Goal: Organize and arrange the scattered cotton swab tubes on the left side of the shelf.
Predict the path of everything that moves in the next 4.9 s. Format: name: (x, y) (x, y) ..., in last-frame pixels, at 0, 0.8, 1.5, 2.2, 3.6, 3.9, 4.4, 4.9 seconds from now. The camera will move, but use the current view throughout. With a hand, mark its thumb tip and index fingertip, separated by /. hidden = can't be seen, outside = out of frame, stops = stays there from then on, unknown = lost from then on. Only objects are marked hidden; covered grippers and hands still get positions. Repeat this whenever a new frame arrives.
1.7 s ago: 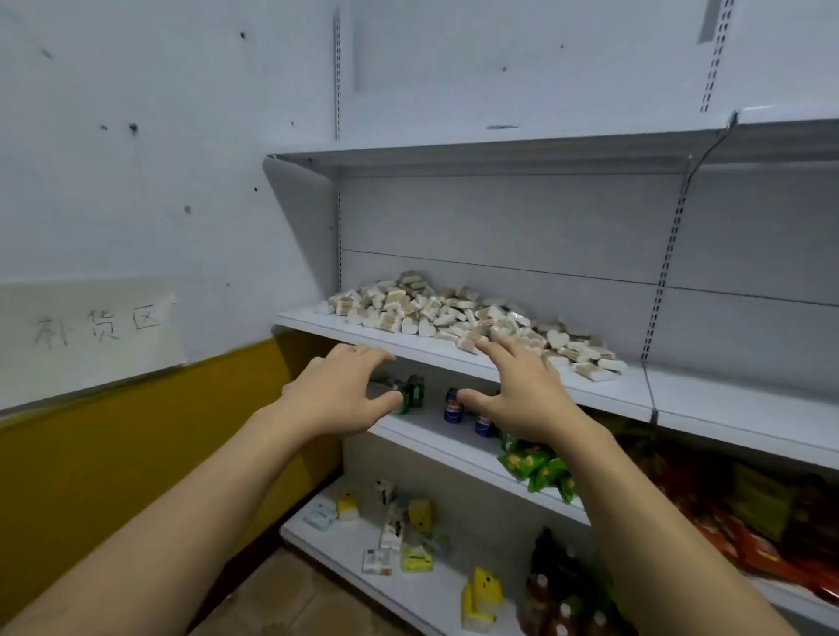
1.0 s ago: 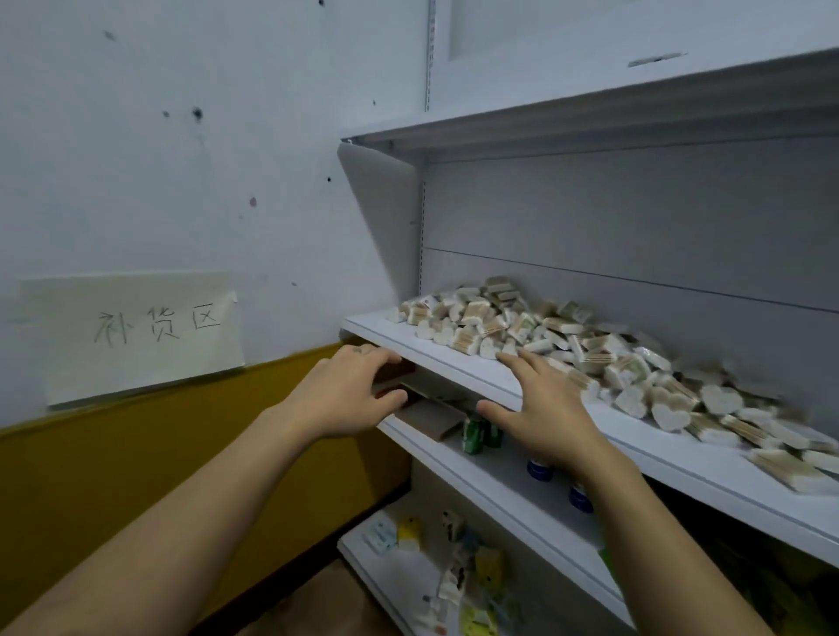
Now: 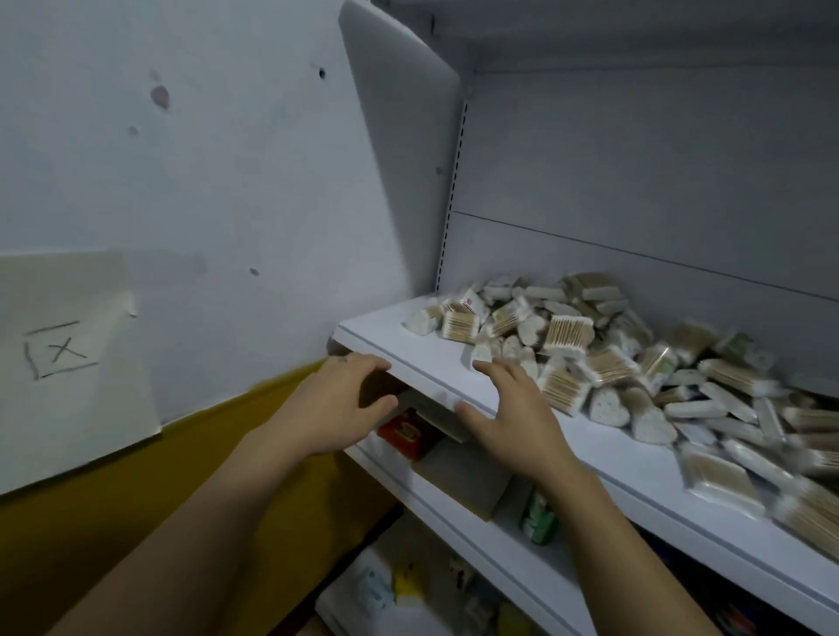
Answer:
heart-shaped cotton swab tube: (423, 320) (419, 309) (409, 294) (410, 249) (447, 277) stops
heart-shaped cotton swab tube: hidden hidden hidden hidden (423, 277) (419, 269) (407, 275) (407, 275)
left hand: (398, 393)/(392, 354) (425, 321)/(420, 299) (416, 301)/(408, 283) (417, 251)/(404, 233) (449, 279)/(443, 260) (448, 283)/(454, 283) (453, 292)/(460, 288) (452, 306)/(455, 284)
right hand: (456, 398)/(473, 355) (436, 301)/(438, 279) (423, 318)/(434, 295) (422, 283)/(428, 278) (424, 301)/(433, 288) (428, 289)/(432, 289) (442, 288)/(442, 286) (452, 297)/(452, 289)

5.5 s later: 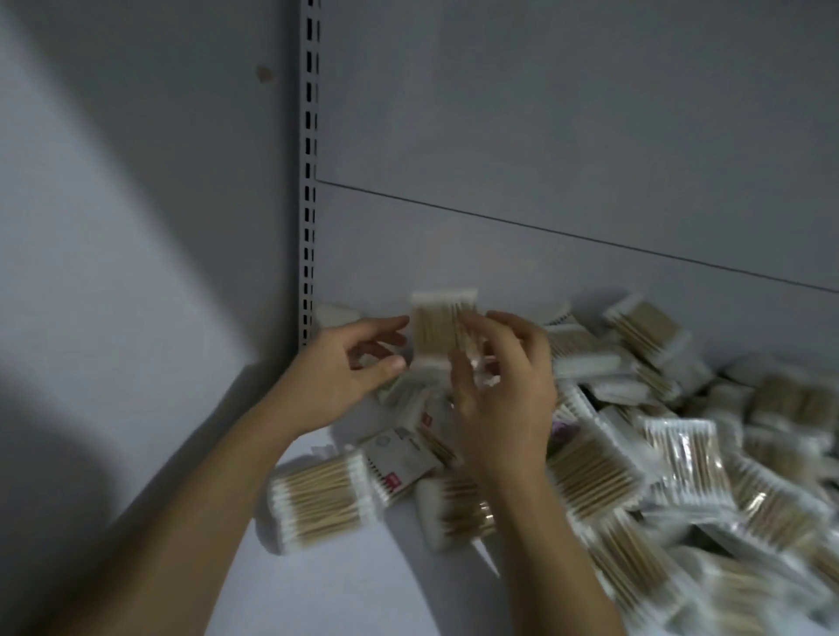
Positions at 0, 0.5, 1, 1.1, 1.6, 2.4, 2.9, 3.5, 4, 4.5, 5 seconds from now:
heart-shaped cotton swab tube: (323, 500) (325, 514) (301, 413) (304, 413) (315, 416) (322, 359) (328, 352) hidden hidden (333, 349) (333, 349)
heart-shaped cotton swab tube: hidden (379, 364) (379, 364) (379, 364) (379, 364) (379, 364) (379, 364) (385, 369) (396, 379) (409, 382) (403, 330)
flat bag of cotton swabs: (443, 328) (483, 359) (491, 366) (491, 366) (491, 366) (491, 366) (491, 366) (491, 366) hidden hidden hidden
left hand: (401, 362)/(409, 321) (349, 528)/(360, 417) (276, 354)/(312, 381) (262, 355)/(307, 377) (327, 445)/(307, 381) (338, 381)/(305, 360) (347, 375)/(305, 346) (385, 380)/(385, 351) (376, 366)/(392, 344) (401, 391)/(411, 367) (402, 345)/(419, 297)
right hand: (464, 351)/(468, 317) (454, 368)/(474, 322) (309, 443)/(323, 357) (314, 435)/(326, 368) (304, 446)/(309, 383) (339, 472)/(378, 440) (319, 483)/(312, 397) (339, 459)/(353, 441) (415, 389)/(444, 354) (428, 371)/(475, 341) (398, 359)/(444, 302)

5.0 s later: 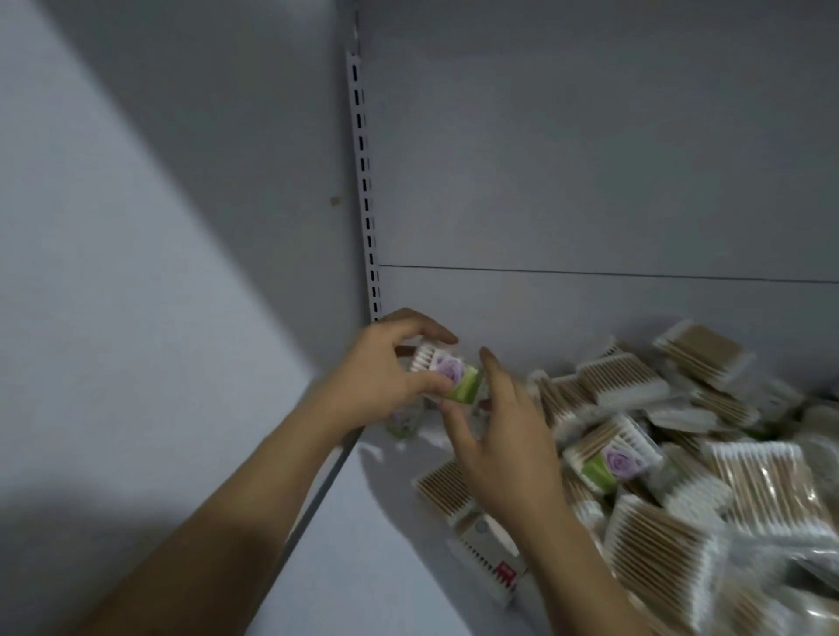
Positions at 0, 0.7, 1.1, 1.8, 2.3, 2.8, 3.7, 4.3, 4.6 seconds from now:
heart-shaped cotton swab tube: (446, 375) (396, 426) (397, 426) (397, 419) stops
heart-shaped cotton swab tube: hidden hidden hidden hidden outside outside (469, 520) (391, 450) (399, 454)
left hand: (447, 388)/(455, 346) (406, 445)/(386, 396) (398, 443)/(384, 402) (424, 449)/(415, 416) outside/(602, 571) outside/(592, 555) (498, 565)/(449, 497) (407, 477)/(369, 456) (421, 482)/(380, 472)
right hand: (443, 399)/(480, 348) (408, 460)/(411, 452) (391, 467)/(390, 456) (445, 473)/(457, 442) outside/(722, 622) outside (459, 583)/(472, 455) (393, 536)/(408, 469) (422, 535)/(447, 510)

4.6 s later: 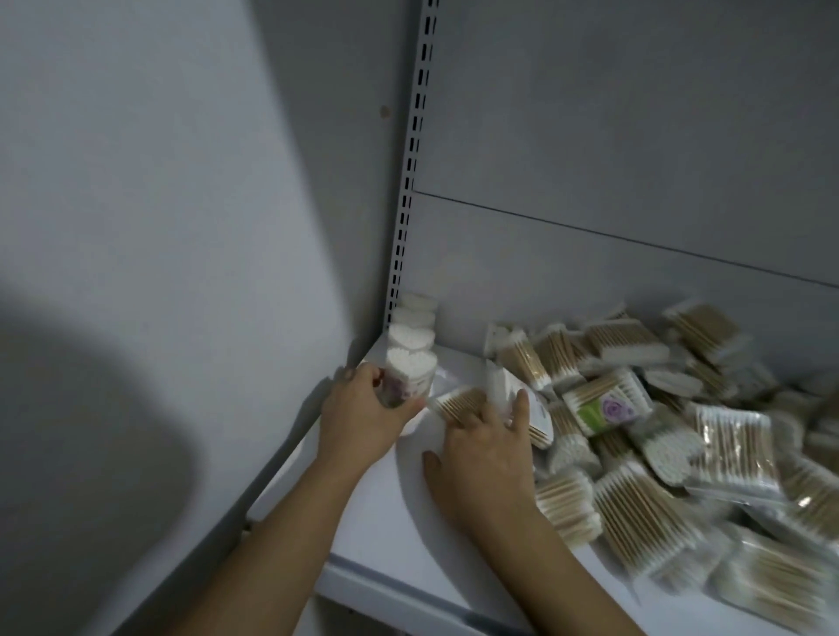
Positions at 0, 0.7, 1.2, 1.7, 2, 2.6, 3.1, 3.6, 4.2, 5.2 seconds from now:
heart-shaped cotton swab tube: (566, 507) (566, 507) (546, 493) (496, 459) (500, 485) (442, 416) (407, 400) (398, 399) (385, 389) (385, 391)
flat swab bag with red logo: hidden (505, 472) (499, 490) (493, 508) stops
left hand: (428, 400)/(390, 386) (533, 484)/(523, 449) (550, 524)/(539, 459) (469, 431)/(480, 440) (472, 431)/(477, 442) (422, 426)/(430, 379) (418, 432)/(389, 364) (415, 433)/(384, 362) (408, 417)/(354, 351) (569, 378)/(559, 333)
right hand: (427, 441)/(448, 427) (600, 501)/(588, 471) (578, 555)/(585, 473) (558, 568)/(583, 475) (549, 571)/(559, 494) (442, 435)/(435, 377) (437, 400)/(415, 366) (412, 399)/(400, 351) (388, 410)/(385, 334) (631, 357)/(622, 312)

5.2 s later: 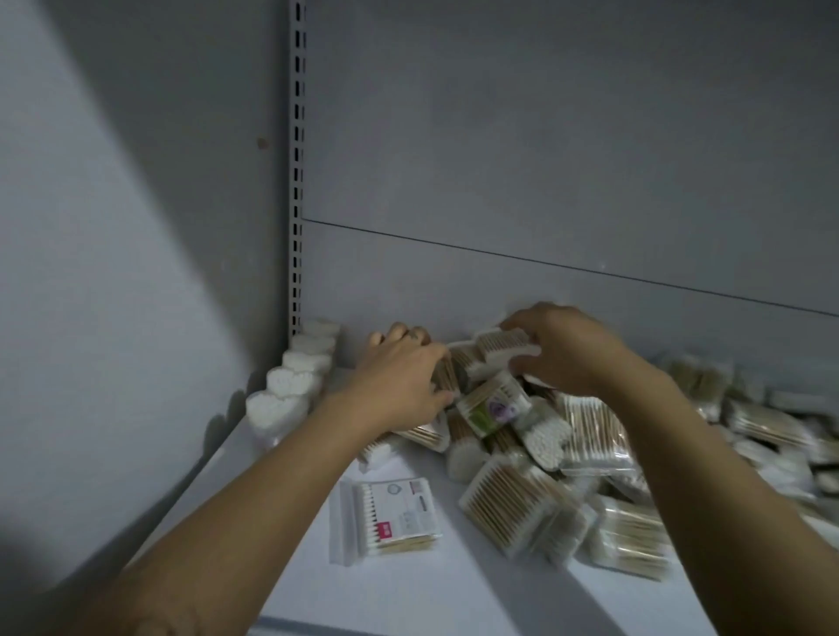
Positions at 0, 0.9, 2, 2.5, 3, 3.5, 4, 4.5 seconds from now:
heart-shaped cotton swab tube: (493, 404) (498, 408) (331, 395) (247, 469) (263, 465) (252, 480) stops
flat bag of cotton swabs: (410, 381) (410, 381) (410, 381) (410, 381) (410, 381) (410, 381) (406, 376) (390, 367)
left hand: (457, 386)/(448, 345) (484, 439)/(480, 387) (362, 457)/(320, 418) (296, 502)/(216, 449) (300, 476)/(262, 425) (395, 437)/(409, 359) (394, 392)/(407, 348) (382, 372)/(370, 344)
right hand: (509, 361)/(500, 321) (505, 415)/(506, 365) (358, 416)/(354, 364) (294, 504)/(289, 438) (364, 480)/(367, 405) (450, 468)/(454, 406) (436, 458)/(452, 412) (340, 498)/(389, 407)

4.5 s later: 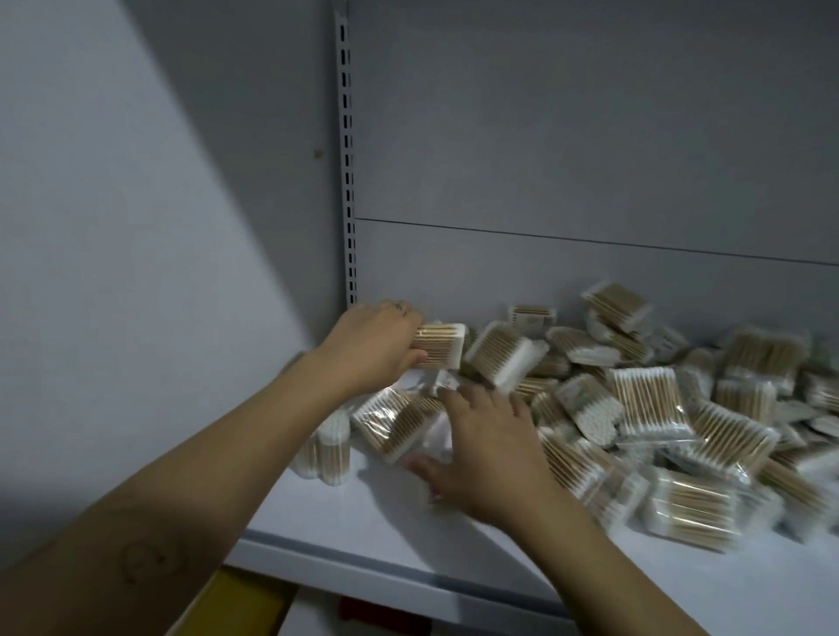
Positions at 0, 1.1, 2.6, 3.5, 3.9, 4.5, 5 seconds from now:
cotton swab tube with flower label: hidden hidden hidden hidden hidden (717, 365) (738, 329)
flat bag of cotton swabs: (437, 346) (420, 298) (508, 259) (797, 311) outside outside outside
flat bag of cotton swabs: (503, 355) (503, 355) (578, 292) (836, 361) hidden hidden hidden
left hand: (429, 350)/(418, 325) (422, 304)/(413, 277) (497, 273)/(473, 261) (747, 319)/(743, 288) (786, 347)/(775, 291) (733, 387)/(710, 361) (739, 302)/(747, 287)
right hand: (395, 456)/(436, 381) (374, 447)/(396, 386) (561, 311)/(559, 292) outside outside outside (782, 346)/(795, 275)

